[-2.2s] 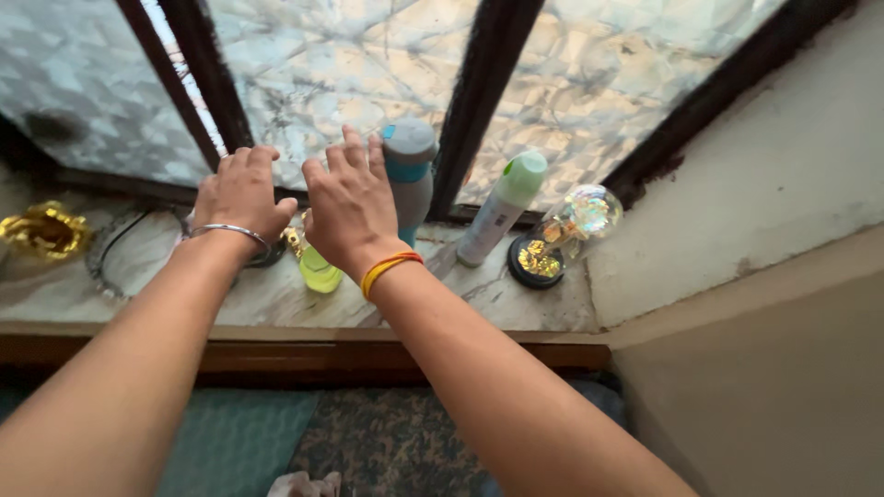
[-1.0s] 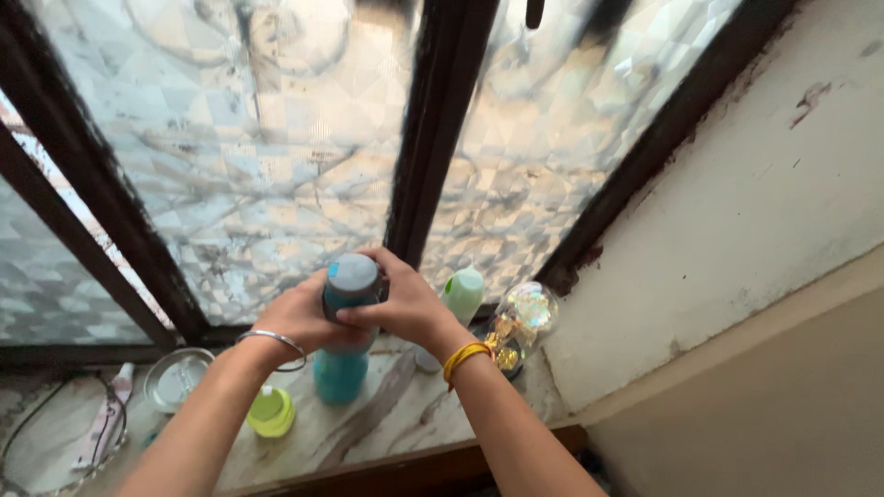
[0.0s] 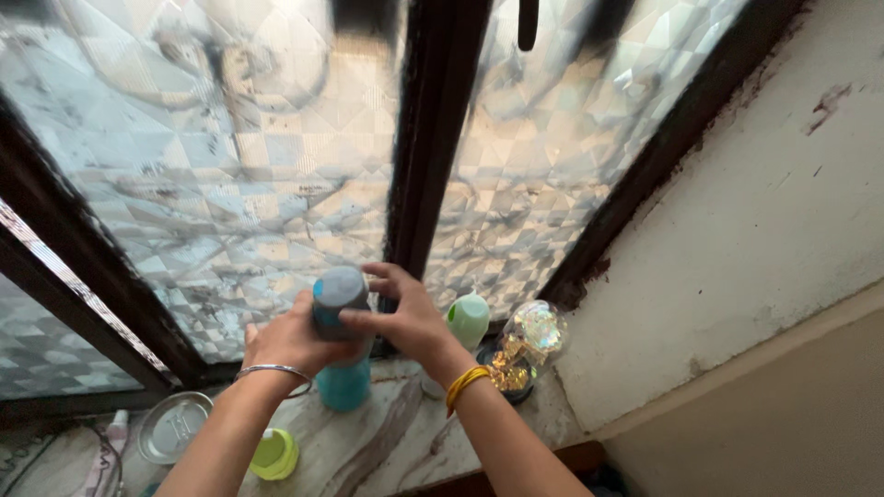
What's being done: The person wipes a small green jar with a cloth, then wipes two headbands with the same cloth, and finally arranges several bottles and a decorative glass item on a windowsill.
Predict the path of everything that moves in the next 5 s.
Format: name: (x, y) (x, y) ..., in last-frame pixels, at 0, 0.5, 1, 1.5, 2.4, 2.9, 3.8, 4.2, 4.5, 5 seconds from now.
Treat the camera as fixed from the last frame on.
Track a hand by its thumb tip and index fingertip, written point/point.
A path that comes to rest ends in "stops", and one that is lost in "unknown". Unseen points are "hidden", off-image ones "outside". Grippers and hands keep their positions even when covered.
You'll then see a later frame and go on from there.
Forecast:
teal and grey water bottle: (341, 341) (337, 332) (347, 325) (353, 323) (331, 338) (328, 313) stops
white spray can with green cap: (461, 331) (461, 331) (434, 337) (421, 329) stops
glass dome with rose ornament: (525, 349) (525, 349) (525, 349) (525, 349) (525, 349) (542, 336) (549, 334) (542, 336) stops
left hand: (360, 346)/(320, 298) (356, 344)/(306, 287) (351, 307)/(323, 244) (352, 303)/(329, 255) (332, 318)/(311, 247) (494, 352)/(496, 302) (527, 338)/(519, 289) (524, 338)/(519, 290) (521, 345)/(517, 290) (506, 344)/(517, 296)
right hand: (347, 317)/(362, 267) (423, 292)/(436, 265) (425, 306)/(415, 270) (408, 310)/(415, 263) (395, 338)/(442, 281) (515, 340)/(528, 281) (529, 329)/(547, 279) stops

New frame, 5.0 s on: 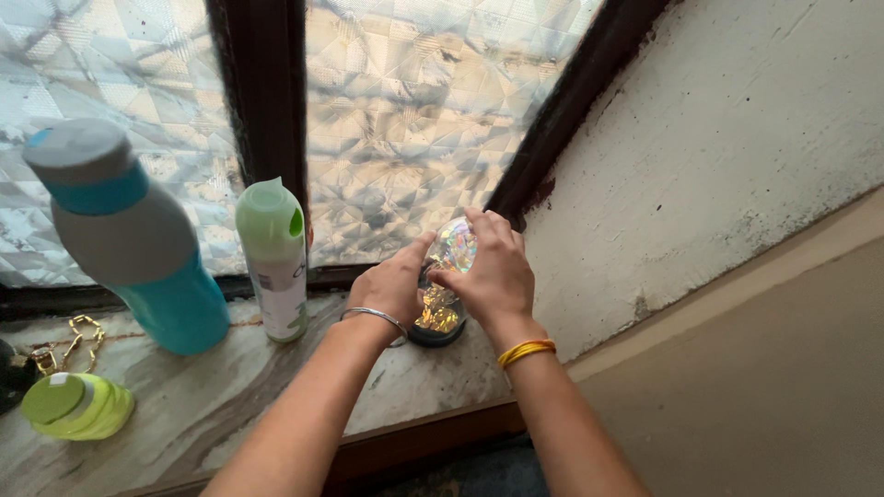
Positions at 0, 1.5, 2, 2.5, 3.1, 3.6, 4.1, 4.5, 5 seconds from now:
small lime green jar: (77, 406) (48, 426) (51, 409) (176, 388) (249, 364) (251, 373) (251, 368) (281, 372) (428, 360)
left hand: (412, 292)/(429, 233) (65, 451)/(53, 378) (55, 430)/(39, 372) (171, 415)/(156, 362) (251, 403)/(217, 362) (236, 407)/(219, 368) (237, 412)/(205, 369) (237, 412)/(218, 384) (250, 407)/(230, 377)
right hand: (432, 276)/(469, 208) (29, 472)/(25, 393) (15, 454)/(49, 380) (168, 412)/(192, 360) (236, 407)/(264, 354) (236, 414)/(257, 357) (237, 413)/(262, 358) (263, 411)/(297, 361) (399, 378)/(448, 364)

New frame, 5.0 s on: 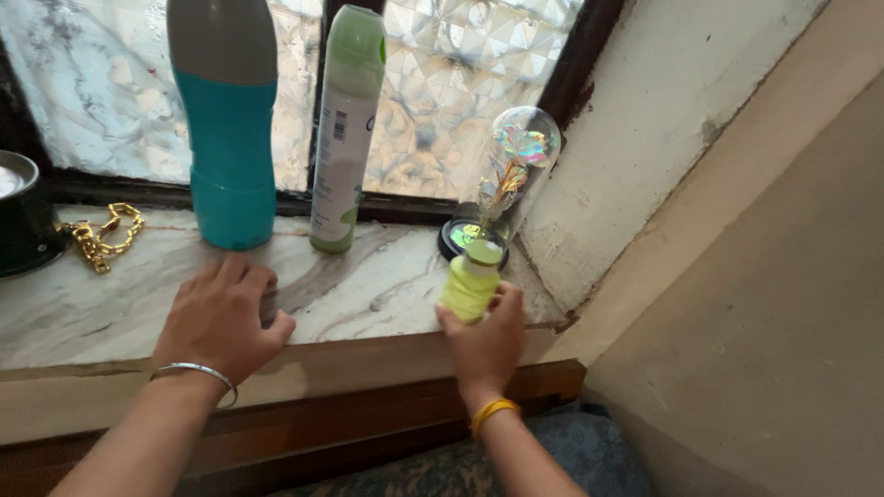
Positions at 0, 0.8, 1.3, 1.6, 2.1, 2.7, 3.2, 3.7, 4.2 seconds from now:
white spray can with green cap: (345, 131) (345, 131) (345, 131) (345, 131) (345, 131) (345, 131) (336, 135) (399, 143) (421, 155)
small lime green jar: (471, 282) (525, 282) (524, 274) (541, 266) (526, 282) stops
left hand: (284, 315)/(266, 284) (277, 319)/(259, 284) (274, 335)/(254, 296) (283, 330)/(262, 287) (284, 329)/(266, 291) (279, 300)/(260, 258) (258, 174)/(143, 120) (256, 195)/(175, 154) (256, 202)/(175, 161)
right hand: (439, 306)/(491, 290) (495, 301)/(543, 292) (502, 300)/(544, 281) (519, 296)/(543, 280) (445, 276)/(501, 243) (337, 241)/(400, 204) (302, 221)/(353, 185) (362, 221)/(385, 206) (375, 231)/(410, 210)

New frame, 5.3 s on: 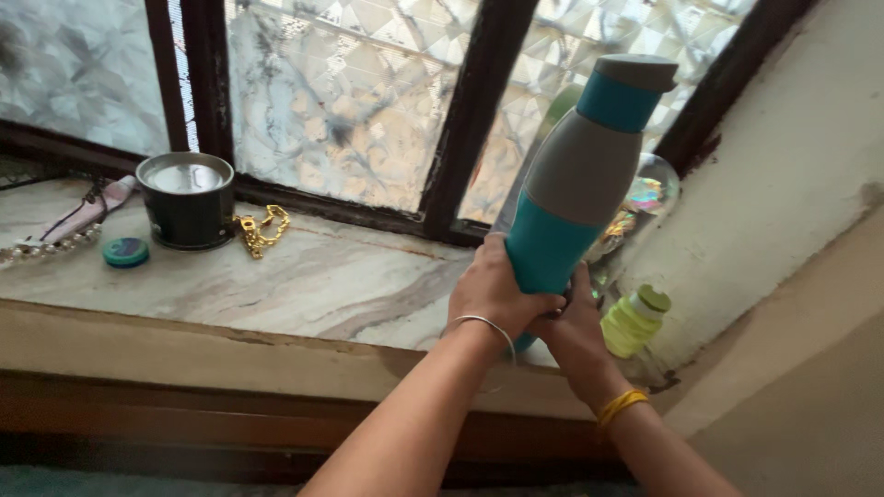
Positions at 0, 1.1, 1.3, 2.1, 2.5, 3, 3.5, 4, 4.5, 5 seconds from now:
teal and grey water bottle: (569, 207) (584, 220) (579, 214) (581, 218) (461, 164) (471, 140) (476, 136) (471, 140) stops
left hand: (559, 306)/(506, 247) (554, 312)/(512, 243) (549, 308)/(504, 241) (397, 282)/(375, 232) (322, 280)/(304, 237) (345, 358)/(326, 311) (344, 350)/(332, 312) (330, 348)/(315, 313) (206, 303)/(196, 259) outside/(5, 265)
right hand: (518, 315)/(547, 265) (517, 312)/(559, 261) (516, 313)/(556, 264) (506, 320)/(556, 273) (409, 290)/(465, 238) (413, 246)/(469, 210) (415, 244)/(470, 206) (408, 248)/(464, 214) (291, 278)/(362, 231) (168, 278)/(162, 245)

